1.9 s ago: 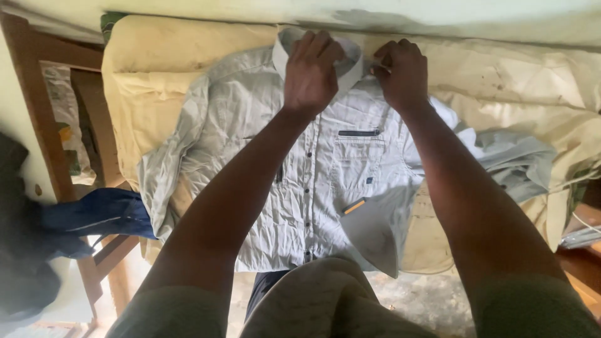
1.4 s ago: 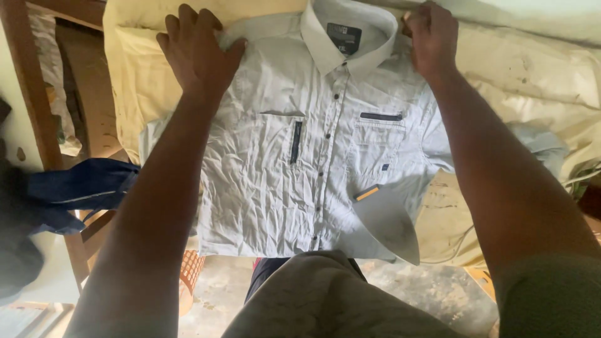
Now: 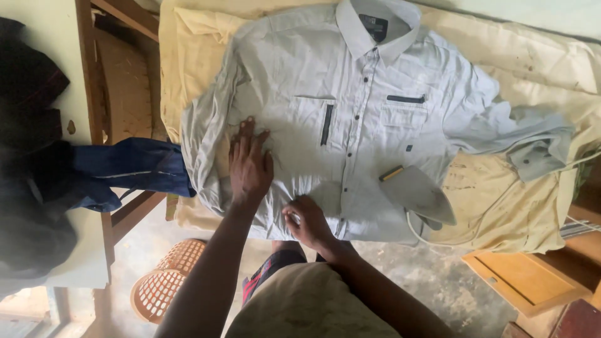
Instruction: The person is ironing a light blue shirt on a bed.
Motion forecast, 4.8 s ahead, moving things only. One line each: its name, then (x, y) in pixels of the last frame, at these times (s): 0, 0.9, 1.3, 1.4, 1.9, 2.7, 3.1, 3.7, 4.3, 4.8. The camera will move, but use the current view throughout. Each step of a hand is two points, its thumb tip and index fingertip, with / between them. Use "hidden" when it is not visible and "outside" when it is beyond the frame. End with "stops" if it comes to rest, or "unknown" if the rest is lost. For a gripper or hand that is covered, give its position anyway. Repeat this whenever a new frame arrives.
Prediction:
light blue shirt: (353, 131) (358, 140) (358, 137) (358, 134) (363, 134) (357, 133) (357, 133) (357, 133) (364, 123) (373, 117)
grey corded iron: (419, 195) (419, 195) (419, 195) (419, 195) (419, 195) (419, 195) (421, 193) (333, 114) (313, 56) (310, 70)
left hand: (267, 155)/(266, 133) (264, 201)/(266, 195) (262, 205)/(243, 195) (260, 213)/(245, 204) (247, 230)/(236, 221) (297, 190)/(292, 164) (300, 190)/(295, 166) (276, 91)/(258, 67) (263, 24)/(259, 27) (263, 18)/(261, 6)
right hand: (289, 215)/(291, 211) (296, 208)/(301, 188) (301, 239)/(295, 219) (307, 238)/(302, 220) (307, 238)/(304, 222) (313, 208)/(315, 199) (413, 211)/(427, 203) (337, 87)/(358, 95) (311, 29)/(323, 8) (314, 75)/(310, 52)

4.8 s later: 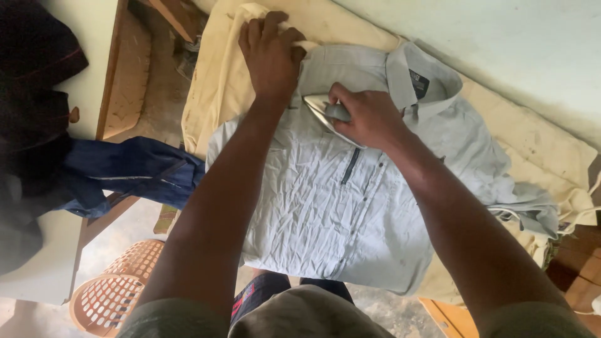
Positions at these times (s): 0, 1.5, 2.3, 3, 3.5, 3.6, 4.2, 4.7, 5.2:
light blue shirt: (376, 169) (359, 171) (354, 172) (368, 181) (368, 180) (367, 179) (361, 169) stops
grey corded iron: (334, 115) (326, 99) (291, 133) (285, 128) (252, 124) (259, 128) (263, 98) (258, 91) (273, 102)
left hand: (297, 49)/(300, 37) (285, 72)/(267, 59) (255, 88)/(231, 70) (230, 101)/(226, 93) (237, 97)/(230, 103) (239, 95)/(235, 103) (206, 102)/(200, 81) (205, 105)/(197, 103) (200, 93)/(193, 70)
right hand: (334, 120)/(338, 98) (322, 79)/(337, 61) (296, 111)/(310, 88) (297, 111)/(311, 96) (270, 112)/(284, 97) (276, 120)/(289, 106) (273, 82)/(284, 63) (271, 74)/(284, 53) (278, 93)/(297, 71)

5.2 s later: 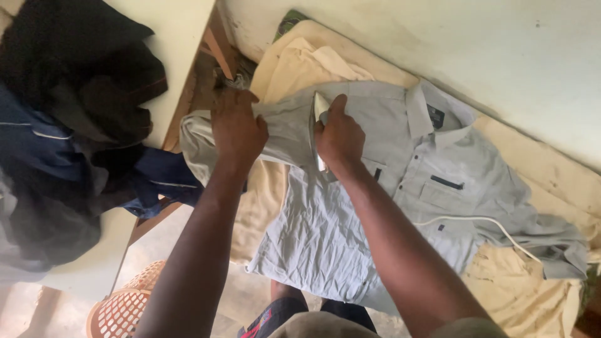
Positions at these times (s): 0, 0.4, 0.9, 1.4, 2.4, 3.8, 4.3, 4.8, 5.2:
light blue shirt: (393, 195) (391, 207) (391, 207) (391, 207) (391, 207) (385, 215) (396, 209) (402, 202) (406, 210)
grey corded iron: (323, 130) (328, 177) (308, 243) (341, 252) (333, 230) (294, 225) (287, 231) (291, 245) (323, 241)
left hand: (256, 122)/(254, 104) (318, 120)/(320, 102) (333, 141)/(336, 110) (354, 172)/(358, 146) (335, 174)/(342, 158) (259, 242)/(259, 243) (265, 265)/(266, 268) (259, 258)/(265, 261) (276, 250)/(272, 256)
right hand: (318, 126)/(336, 108) (330, 170)/(346, 159) (301, 243)/(312, 228) (341, 248)/(352, 239) (324, 233)/(336, 222) (287, 227)/(296, 217) (277, 238)/(285, 226) (286, 251)/(290, 237) (315, 239)/(323, 226)

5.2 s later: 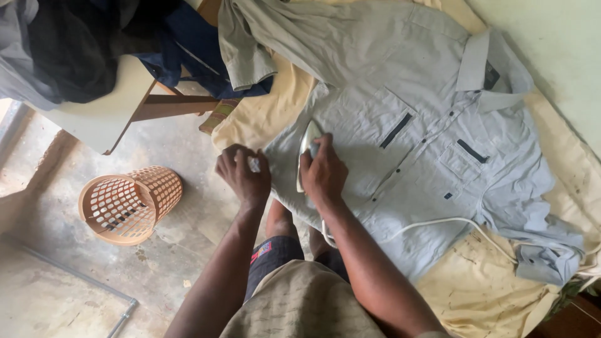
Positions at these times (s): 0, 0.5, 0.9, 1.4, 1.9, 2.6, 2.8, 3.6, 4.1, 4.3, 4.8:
light blue shirt: (406, 153) (392, 150) stops
grey corded iron: (311, 156) (340, 160) (357, 164) (338, 153) (374, 82) (364, 101) (351, 124) (411, 63) (426, 102) (428, 96) (427, 65)
left hand: (260, 150)/(255, 153) (313, 142)/(316, 117) (310, 138)/(314, 115) (309, 138)/(315, 119) (309, 137)/(305, 110) (360, 55)/(379, 38) (362, 59)/(380, 36) (381, 42)/(396, 27) (415, 18)/(417, 3) (417, 16)/(418, 6) (418, 15)/(417, 9)
right hand: (303, 151)/(316, 141) (341, 154)/(354, 150) (364, 158)/(377, 158) (336, 150)/(351, 146) (385, 68)/(399, 63) (372, 92)/(387, 86) (356, 117)/(370, 113) (421, 48)/(439, 43) (432, 85)/(450, 76) (433, 83)/(450, 78) (435, 55)/(452, 46)

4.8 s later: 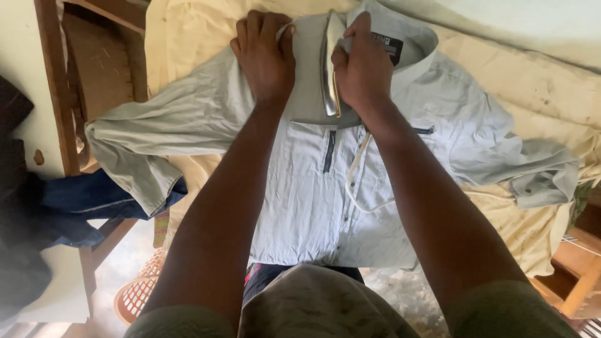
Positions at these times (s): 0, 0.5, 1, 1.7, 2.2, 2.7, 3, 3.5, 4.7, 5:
grey corded iron: (338, 68) (361, 108) (325, 206) (310, 223) (308, 241) (369, 226) (357, 224) (347, 215) (354, 219) (346, 182)
left hand: (293, 30)/(288, 24) (287, 72)/(292, 61) (305, 164)/(298, 129) (298, 160)/(298, 132) (280, 207)/(279, 179) (305, 221)/(300, 195) (300, 218)/(298, 193) (304, 220)/(293, 191) (296, 215)/(293, 192) (302, 215)/(293, 191)
right hand: (341, 51)/(352, 35) (372, 91)/(382, 78) (329, 197)/(338, 193) (311, 216)/(320, 212) (302, 239)/(316, 232) (359, 224)/(379, 215) (345, 235)/(356, 216) (330, 227)/(348, 212) (342, 229)/(358, 223) (337, 195)/(354, 190)

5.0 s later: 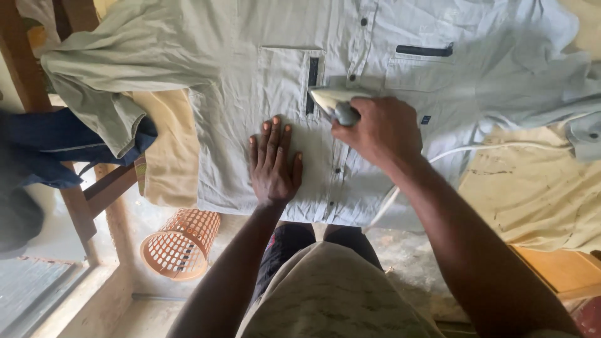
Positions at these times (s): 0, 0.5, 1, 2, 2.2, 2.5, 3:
grey corded iron: (345, 109) (349, 105) (362, 107) (378, 118) (395, 77) (380, 55) (373, 59)
left hand: (298, 153)/(286, 126) (298, 152)/(286, 125) (312, 113)/(309, 78) (317, 105)/(317, 69) stops
right hand: (335, 125)/(354, 120) (342, 117)/(363, 110) (352, 115)/(373, 108) (371, 128)/(390, 119) (385, 80)/(406, 75) (369, 55)/(392, 47) (366, 62)/(382, 36)

